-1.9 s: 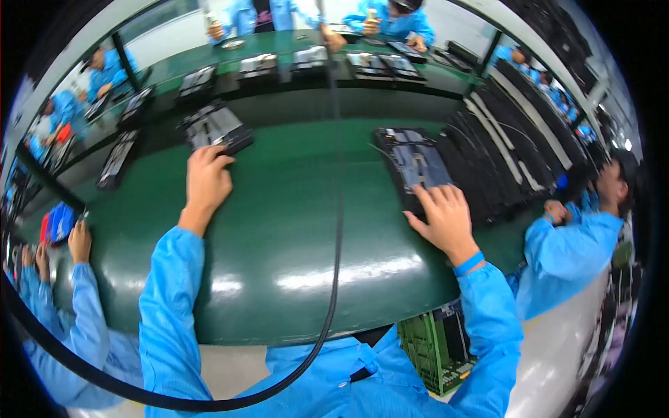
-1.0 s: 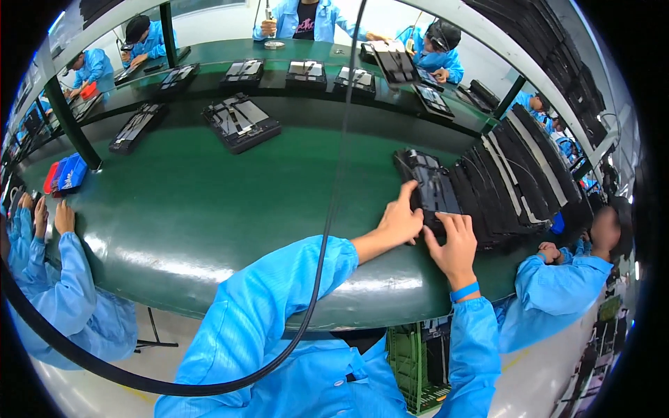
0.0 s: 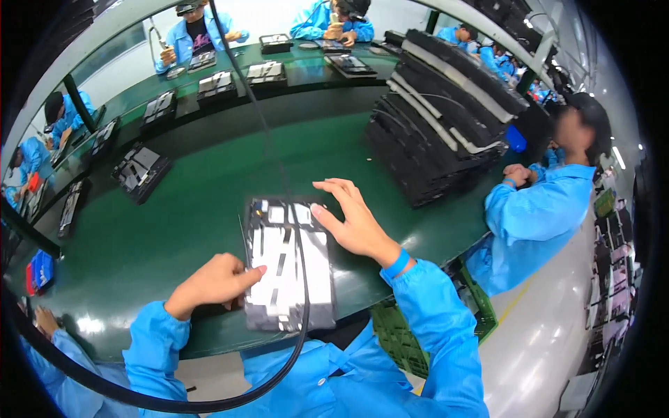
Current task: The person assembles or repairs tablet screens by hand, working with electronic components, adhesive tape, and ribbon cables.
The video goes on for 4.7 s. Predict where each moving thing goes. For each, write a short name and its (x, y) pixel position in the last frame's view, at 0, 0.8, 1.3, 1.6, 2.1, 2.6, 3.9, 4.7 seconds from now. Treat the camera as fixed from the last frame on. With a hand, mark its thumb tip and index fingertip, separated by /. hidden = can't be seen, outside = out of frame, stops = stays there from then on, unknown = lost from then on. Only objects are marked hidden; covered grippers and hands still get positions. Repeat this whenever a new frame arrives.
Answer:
black tablet screen assembly with ribbon cables: (290, 264) (290, 281) (285, 279) (276, 274) (283, 276) (282, 272) (286, 270) (289, 271)
left hand: (265, 270)/(242, 295) (247, 268)/(261, 220) (252, 275)/(260, 217) (250, 271)/(258, 213) (251, 273)/(253, 212) (254, 278)/(254, 268) (250, 276)/(254, 266) (259, 282)/(261, 266)
right hand: (316, 211)/(319, 185) (275, 233)/(276, 230) (277, 226)/(274, 222) (263, 229)/(265, 232) (282, 230)/(281, 236) (277, 241)/(277, 241) (294, 273)/(310, 269) (311, 268)/(324, 260)

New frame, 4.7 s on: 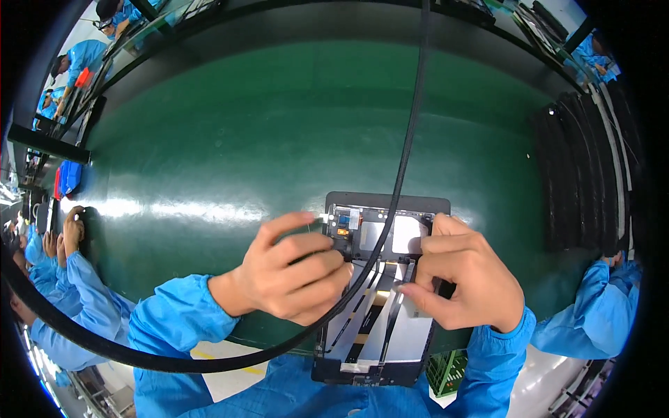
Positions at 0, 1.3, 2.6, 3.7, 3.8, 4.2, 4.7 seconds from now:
left hand: (329, 286)/(341, 265) (378, 317)/(405, 288) (401, 312)/(400, 291) (401, 315)/(401, 289) (402, 315)/(402, 289) (382, 288)/(379, 267) (324, 216)/(319, 211)
right hand: (411, 294)/(434, 293) (432, 267)/(462, 261) (408, 240)/(424, 227) (439, 262)/(415, 180) (438, 260)/(413, 187) (441, 261)/(408, 193) (448, 259)/(417, 186)

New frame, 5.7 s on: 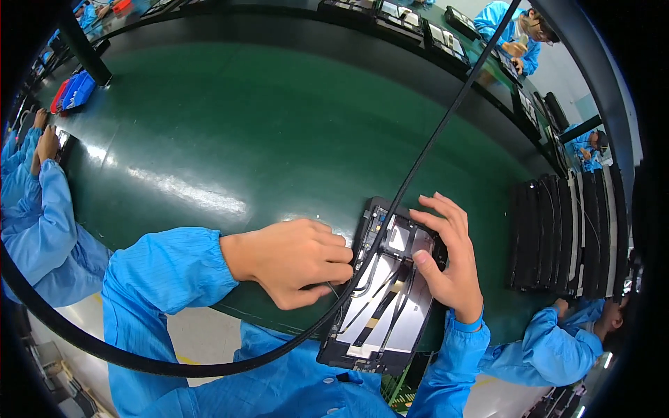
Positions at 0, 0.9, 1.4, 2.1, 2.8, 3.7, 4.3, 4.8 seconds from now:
left hand: (324, 289)/(325, 279) (335, 298)/(351, 296) (298, 327)/(310, 325) (319, 336)/(321, 324) (328, 310)/(335, 297) (328, 319)/(336, 292) (331, 328)/(344, 292) (320, 337)/(336, 288)
right hand: (409, 257)/(413, 216) (354, 313)/(358, 298) (372, 309)/(370, 304) (366, 300)/(368, 293) (365, 301)/(363, 291) (364, 283)/(361, 272) (371, 256)/(367, 246) (361, 259)/(363, 247)

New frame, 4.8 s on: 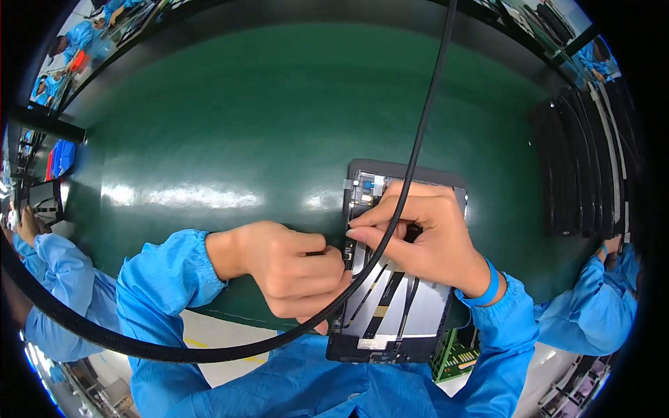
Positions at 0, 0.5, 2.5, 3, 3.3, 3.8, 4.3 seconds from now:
black tablet screen assembly with ribbon cables: (398, 263) (435, 267) (403, 295) (427, 327) (477, 308) (421, 79) (284, 7)
left hand: (326, 332)/(339, 274) (332, 303)/(338, 263) (344, 251)/(349, 225) (344, 252)/(351, 237) (346, 364)/(380, 362) (330, 158)/(365, 154) (259, 72)/(267, 54)
right hand: (357, 237)/(357, 223) (356, 232)/(355, 224) (376, 212)/(362, 191) (372, 204)/(366, 184) (380, 196)/(371, 176) (506, 166)/(507, 158) unknown

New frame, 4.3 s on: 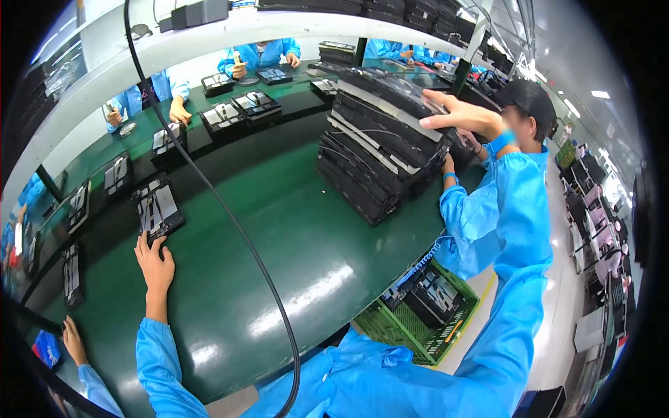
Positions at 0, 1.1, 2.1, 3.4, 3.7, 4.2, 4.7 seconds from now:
black tablet screen assembly with ribbon cables: (158, 209) (75, 361) stops
black tablet screen assembly with ribbon cables: (392, 92) (314, 275) (288, 293) (287, 303) (288, 308) stops
right hand: (424, 126)/(427, 92) (372, 296)/(336, 259) (302, 336)/(315, 277) (284, 260)/(277, 232) (273, 267)/(265, 256) (271, 270)/(258, 257) (259, 267)/(259, 259)

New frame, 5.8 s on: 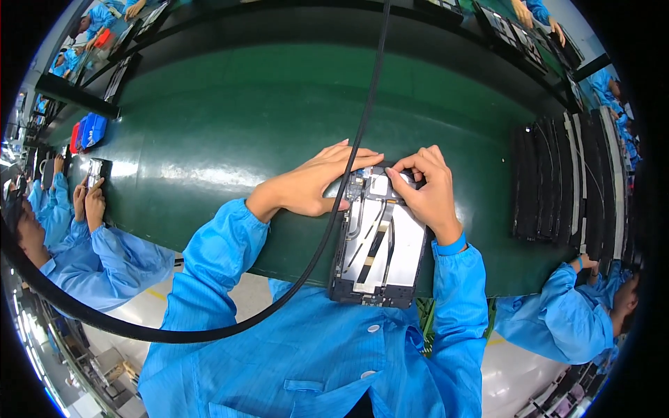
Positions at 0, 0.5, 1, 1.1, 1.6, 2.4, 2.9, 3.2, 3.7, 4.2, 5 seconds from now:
left hand: (342, 210)/(380, 158) (341, 207)/(381, 159) (346, 205)/(381, 159) (346, 206)/(372, 164) (342, 225)/(356, 206) (348, 218)/(350, 197) (367, 248)/(390, 232) (378, 254)/(405, 235) (390, 256)/(412, 231) (394, 244)/(408, 228) (390, 237)/(409, 222)
right hand: (392, 173)/(398, 171) (393, 179)/(399, 177) (401, 209)/(406, 204) (400, 210)/(405, 205) (401, 212)/(406, 204) (405, 215)/(407, 209) (423, 216)/(429, 210) (421, 216)/(426, 210) (418, 218)/(423, 211) (406, 196)/(412, 189) (402, 195)/(404, 182)

